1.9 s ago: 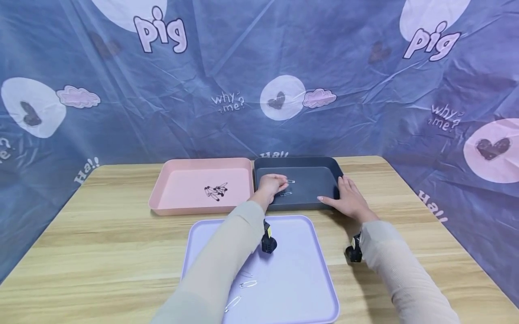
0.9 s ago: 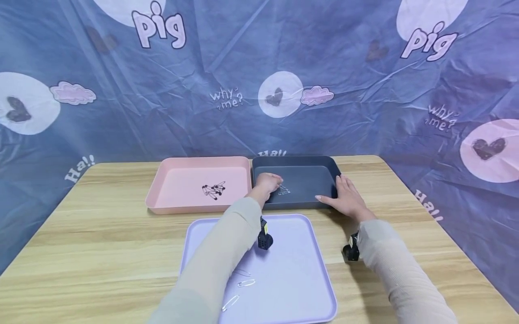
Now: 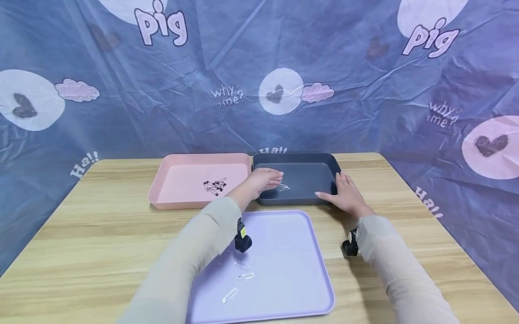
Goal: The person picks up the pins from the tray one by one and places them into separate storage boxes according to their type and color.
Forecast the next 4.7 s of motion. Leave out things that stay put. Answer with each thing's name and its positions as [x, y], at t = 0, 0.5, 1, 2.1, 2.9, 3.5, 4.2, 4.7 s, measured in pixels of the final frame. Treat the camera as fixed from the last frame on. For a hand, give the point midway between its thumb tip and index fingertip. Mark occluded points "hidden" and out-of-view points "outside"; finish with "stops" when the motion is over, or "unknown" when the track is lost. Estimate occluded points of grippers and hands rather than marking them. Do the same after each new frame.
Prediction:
silver safety pin: hidden hidden [223, 247] [223, 247] [223, 247] [223, 247] [226, 245] [228, 233]
left hand: [287, 174] [285, 184] [273, 193] [245, 216] [233, 235] [228, 246] [228, 246] [231, 236]

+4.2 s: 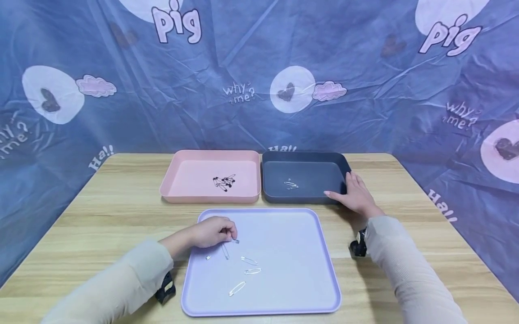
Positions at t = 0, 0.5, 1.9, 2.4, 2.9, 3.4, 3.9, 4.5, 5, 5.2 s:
silver safety pin: [234, 239] [237, 228] [253, 195] [270, 190] [284, 181] [291, 178] [293, 178] [293, 183] [291, 183] [288, 180]
left hand: [236, 241] [239, 231] [257, 201] [272, 191] [287, 182] [296, 179] [299, 177] stops

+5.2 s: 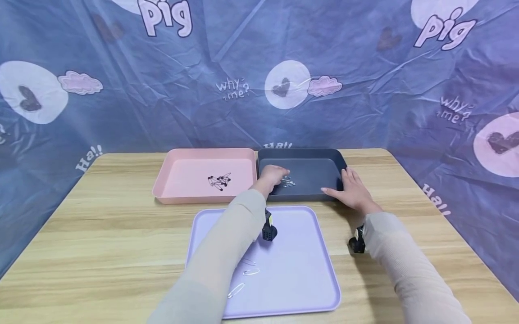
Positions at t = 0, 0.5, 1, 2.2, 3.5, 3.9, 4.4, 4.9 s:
left hand: [294, 172] [291, 166] [289, 175] [267, 209] [252, 256] [250, 262] [248, 265] [248, 257]

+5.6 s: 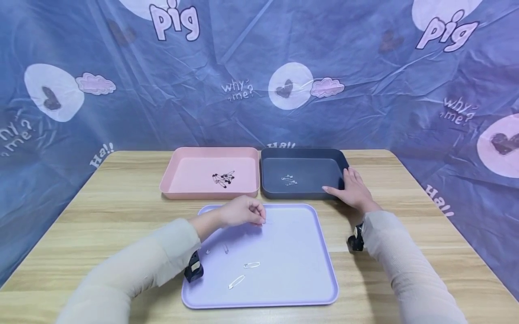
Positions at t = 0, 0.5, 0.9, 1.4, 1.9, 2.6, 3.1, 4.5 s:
silver safety pin: [263, 226] [271, 210] [283, 192] [290, 182] [294, 174] [297, 174] [296, 181] hidden
left hand: [268, 223] [277, 204] [285, 193] [292, 182] [295, 176] [298, 174] [300, 176] [297, 166]

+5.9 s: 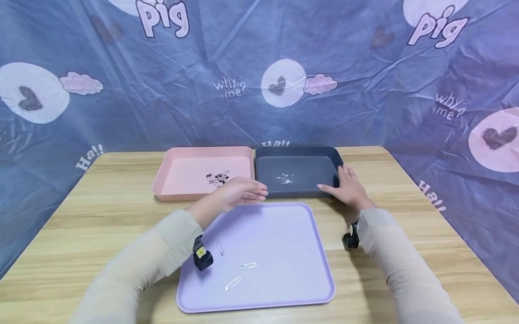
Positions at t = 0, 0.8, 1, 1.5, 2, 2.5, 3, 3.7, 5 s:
silver safety pin: [220, 247] [220, 247] [220, 247] [220, 247] [220, 247] [221, 248] [225, 237] [237, 210] [279, 176]
left hand: [269, 189] [248, 207] [244, 214] [237, 232] [226, 243] [223, 249] [226, 240] [240, 214] [280, 181]

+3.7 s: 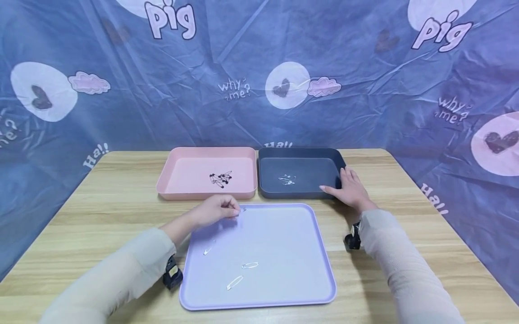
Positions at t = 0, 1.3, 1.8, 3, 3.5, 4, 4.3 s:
silver safety pin: [241, 210] [282, 177] [288, 172] [299, 177] [297, 180] hidden hidden
left hand: [243, 214] [283, 181] [290, 175] [301, 175] [301, 176] [301, 171] [302, 169]

